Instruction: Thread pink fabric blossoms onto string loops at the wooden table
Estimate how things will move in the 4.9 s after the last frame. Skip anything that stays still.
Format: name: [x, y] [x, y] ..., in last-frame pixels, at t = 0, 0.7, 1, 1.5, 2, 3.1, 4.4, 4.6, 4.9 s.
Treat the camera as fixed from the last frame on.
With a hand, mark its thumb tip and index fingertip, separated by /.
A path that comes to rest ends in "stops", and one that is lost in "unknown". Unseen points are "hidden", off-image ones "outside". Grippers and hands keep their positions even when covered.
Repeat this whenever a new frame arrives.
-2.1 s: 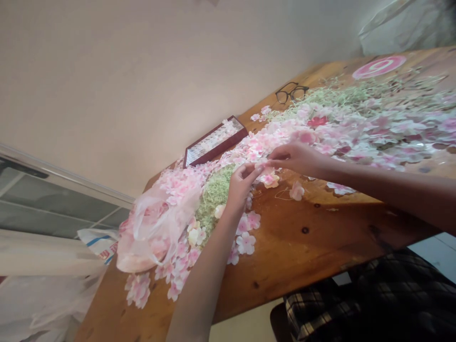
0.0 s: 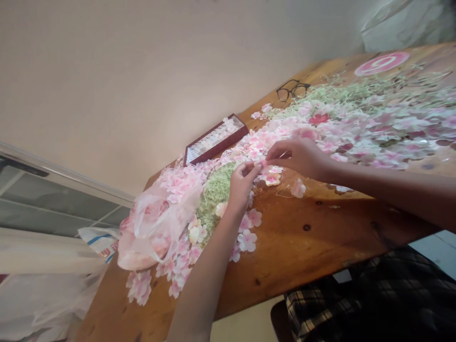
pink blossom cluster on string loop: [298, 188] [298, 188] [298, 188] [298, 188] [298, 188] [270, 159] [265, 165] [267, 163] [270, 156]
right hand: [269, 162]/[268, 162] [267, 159]/[272, 166] [266, 163]/[275, 171] [269, 167]/[270, 171] [272, 162]/[275, 166] [270, 159]/[273, 161] [270, 168]/[277, 169] [270, 164]/[277, 167] [271, 157]/[277, 161]

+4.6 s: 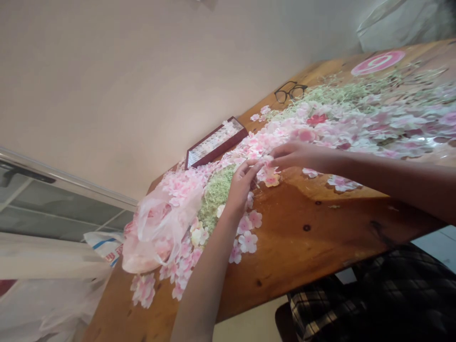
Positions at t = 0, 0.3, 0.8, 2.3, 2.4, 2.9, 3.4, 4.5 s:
pink blossom cluster on string loop: [265, 164] [268, 158] [268, 161] [303, 214] stops
pink and cream fabric blossom: [271, 179] [271, 179] [271, 179] [271, 179] [269, 177] [271, 166] [266, 171] [265, 172]
left hand: [261, 165]/[262, 167] [261, 164]/[264, 165] [264, 166]/[266, 168] [265, 170]/[269, 174] [259, 169]/[263, 173] [277, 179]/[275, 178] [262, 168]/[261, 167] [265, 170]/[256, 172]
right hand: [268, 166]/[276, 168] [269, 159]/[275, 162] [267, 163]/[272, 164] [275, 173]/[269, 163] [274, 174]/[271, 168] [271, 157]/[283, 162] [268, 167]/[272, 166] [266, 164]/[265, 168]

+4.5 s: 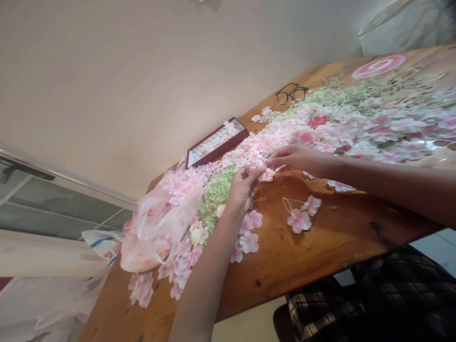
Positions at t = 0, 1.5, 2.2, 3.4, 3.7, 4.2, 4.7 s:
pink fabric blossom: hidden hidden hidden [279, 163] [278, 163] [273, 163] [266, 168]
left hand: [266, 170]/[257, 172] [268, 172]/[262, 172] [271, 172]/[266, 169] [259, 168]/[257, 176] [257, 168]/[257, 169] [258, 167]/[260, 169] [265, 168]/[259, 162]
right hand: [267, 164]/[266, 168] [271, 169]/[274, 170] [269, 173]/[277, 173] [275, 161]/[274, 159] [277, 162]/[275, 162] [279, 159]/[281, 156] [269, 162]/[272, 170]

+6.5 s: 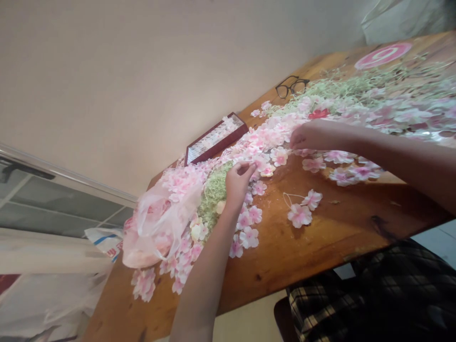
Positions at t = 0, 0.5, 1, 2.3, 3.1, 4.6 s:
pink blossom cluster on string loop: [304, 209] [304, 209] [304, 209] [304, 209] [304, 209] [266, 162]
left hand: [256, 164]/[254, 165] [257, 165]/[255, 166] [258, 166]/[256, 167] [254, 158]/[260, 161] [266, 165]/[266, 164] [262, 162]/[261, 163]

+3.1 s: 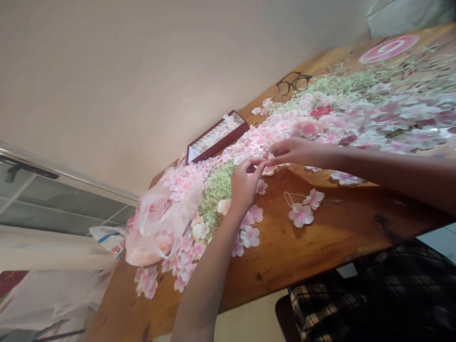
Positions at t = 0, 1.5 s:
pink blossom cluster on string loop: [305, 209] [267, 161]
right hand: [266, 166]/[265, 166] [267, 158]/[276, 163]

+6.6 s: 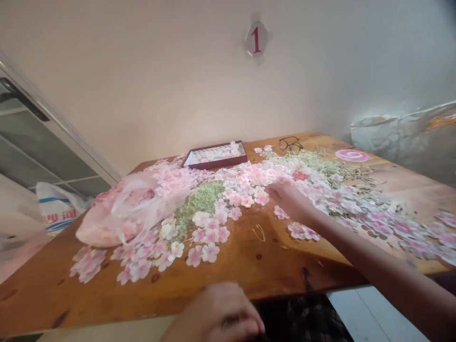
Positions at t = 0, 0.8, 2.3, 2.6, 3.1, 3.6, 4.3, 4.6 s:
left hand: [255, 305]/[264, 314] [261, 199]/[255, 197] [259, 193]/[259, 194] [253, 188]/[250, 189] [259, 194]/[255, 196] [263, 194]/[260, 194] [256, 189]/[250, 187] [262, 193]/[259, 193]
right hand: [267, 197]/[268, 203] [274, 190]/[274, 193] [264, 193]/[264, 197] [271, 189]/[273, 190] [268, 190]/[272, 194] [264, 198]/[272, 201] [269, 191]/[273, 192] [271, 190]/[273, 192]

